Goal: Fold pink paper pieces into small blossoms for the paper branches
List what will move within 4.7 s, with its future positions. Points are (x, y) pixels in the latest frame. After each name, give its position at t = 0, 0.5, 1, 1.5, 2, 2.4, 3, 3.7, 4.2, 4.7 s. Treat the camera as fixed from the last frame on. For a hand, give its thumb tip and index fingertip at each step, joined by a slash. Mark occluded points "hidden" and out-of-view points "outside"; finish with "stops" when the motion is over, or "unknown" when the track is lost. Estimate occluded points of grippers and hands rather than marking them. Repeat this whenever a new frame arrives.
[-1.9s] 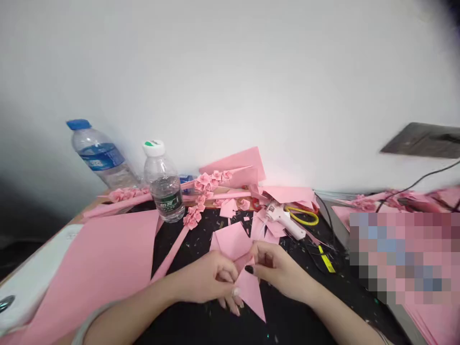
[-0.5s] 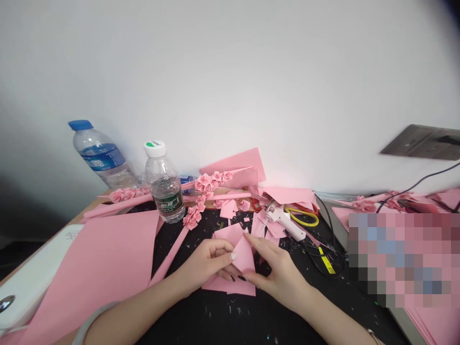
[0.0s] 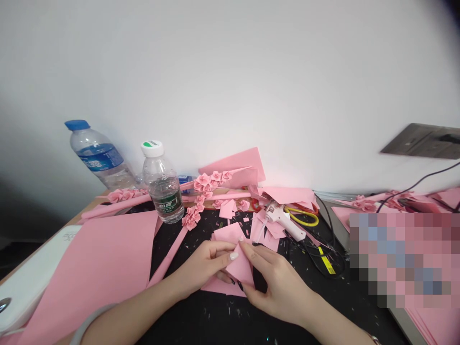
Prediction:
small pink paper square: (241, 265) (241, 256) (240, 264) (242, 258) stops
left hand: (239, 254)/(247, 253) (240, 257)/(231, 262) (240, 260)/(245, 262) (231, 250)/(242, 252) (237, 255)/(243, 243) stops
right hand: (248, 282)/(237, 242) (256, 258)/(244, 241) (247, 257)/(247, 259) (258, 249)/(252, 256) (252, 246)/(250, 247) (247, 255)/(247, 248) (249, 256)/(244, 247) (251, 250)/(243, 243) stops

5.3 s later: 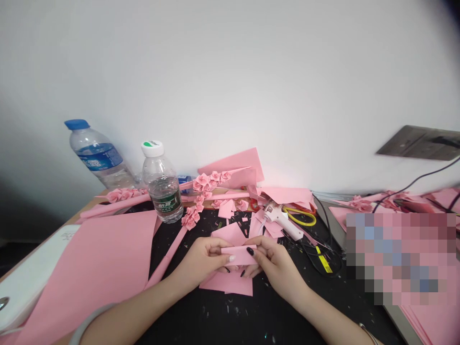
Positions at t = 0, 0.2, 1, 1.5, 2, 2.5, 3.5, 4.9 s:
small pink paper square: (239, 256) (238, 258) (240, 271) (240, 263) (238, 266) (241, 257) (239, 259) (237, 258)
left hand: (236, 258)/(237, 252) (237, 260)/(236, 263) (236, 272)/(232, 280) (236, 262)/(236, 268) (234, 255)/(218, 269) (239, 274)/(242, 245) (235, 258)/(237, 261) (235, 252)/(240, 245)
right hand: (250, 248)/(243, 246) (249, 249)/(242, 247) (247, 261)/(259, 274) (247, 254)/(248, 265) (247, 257)/(248, 270) (251, 249)/(246, 242) (245, 257)/(241, 255) (245, 257)/(240, 247)

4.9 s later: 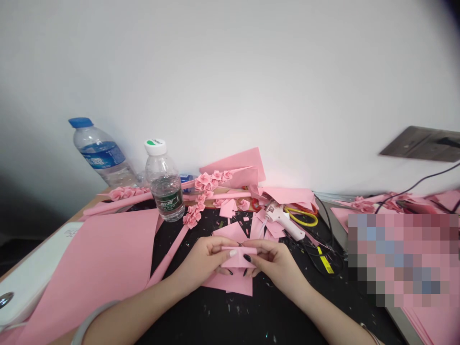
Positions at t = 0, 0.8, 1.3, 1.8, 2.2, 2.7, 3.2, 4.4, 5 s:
small pink paper square: (239, 257) (239, 258) (240, 258) (240, 257) (240, 258) (241, 258) (240, 258) (241, 272) (243, 262)
left hand: (236, 251)/(241, 244) (234, 252)/(243, 247) (236, 256)/(241, 248) (237, 256)/(242, 249) (237, 256)/(241, 247) (237, 256)/(242, 247) (238, 257)/(242, 248) (239, 272)/(236, 279) (239, 260)/(236, 266)
right hand: (247, 256)/(242, 246) (247, 256)/(240, 246) (247, 256)/(239, 246) (247, 254)/(239, 247) (247, 254)/(239, 245) (247, 255)/(238, 245) (248, 254)/(238, 245) (248, 264)/(257, 277) (257, 249)/(261, 261)

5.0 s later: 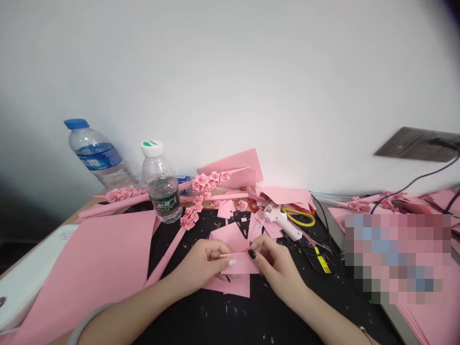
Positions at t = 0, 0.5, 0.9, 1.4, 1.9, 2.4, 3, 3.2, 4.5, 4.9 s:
small pink paper square: (240, 263) (236, 271) (241, 260) (239, 253) (239, 253) (238, 250) (239, 254) (236, 250) (237, 238) (237, 241)
left hand: (237, 261)/(233, 266) (235, 261)/(221, 272) (235, 261)/(234, 242) (238, 266)/(241, 244) (231, 248)/(238, 243) (230, 245)/(236, 248) (228, 251)/(221, 265) (228, 246)/(227, 248) (225, 237)/(230, 241) (227, 244)/(230, 255)
right hand: (254, 249)/(258, 261) (246, 260)/(255, 275) (248, 248)/(253, 259) (243, 268)/(245, 247) (245, 259)/(242, 245) (251, 243)/(241, 240) (250, 254)/(247, 229) (246, 258)/(247, 227) (253, 243)/(243, 243) (254, 243)/(243, 241)

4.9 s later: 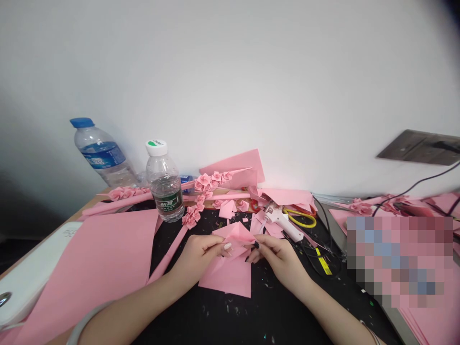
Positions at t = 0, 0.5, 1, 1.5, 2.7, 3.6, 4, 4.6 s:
small pink paper square: (239, 241) (240, 249) (239, 249) (238, 262) (239, 241) (241, 258) (239, 253) (236, 250)
left hand: (229, 244)/(232, 255) (230, 250)/(226, 260) (232, 251)/(235, 241) (234, 255)/(241, 245) (230, 244)/(234, 250) (236, 260)/(239, 249) (231, 256)/(235, 255) (230, 250)/(233, 236)
right hand: (256, 243)/(245, 241) (254, 248)/(247, 232) (248, 250)/(244, 254) (247, 254)/(248, 250) (257, 242)/(254, 247) (250, 253)/(247, 253) (251, 256)/(246, 240) (245, 255)/(242, 254)

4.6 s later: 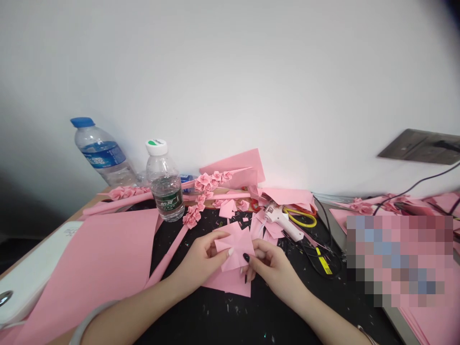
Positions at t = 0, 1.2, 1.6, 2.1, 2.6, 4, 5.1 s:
small pink paper square: (236, 249) (239, 233) (240, 236) (241, 238) (239, 245) (244, 261) (236, 244)
left hand: (230, 249)/(233, 235) (227, 238)/(232, 230) (228, 240)/(231, 247) (229, 243)/(230, 253) (229, 245)/(230, 249) (243, 272)/(237, 256) (230, 241)/(231, 252)
right hand: (245, 255)/(242, 253) (261, 241)/(256, 237) (256, 242)/(256, 249) (256, 242)/(255, 251) (255, 244)/(254, 253) (245, 261)/(250, 278) (242, 249)/(244, 271)

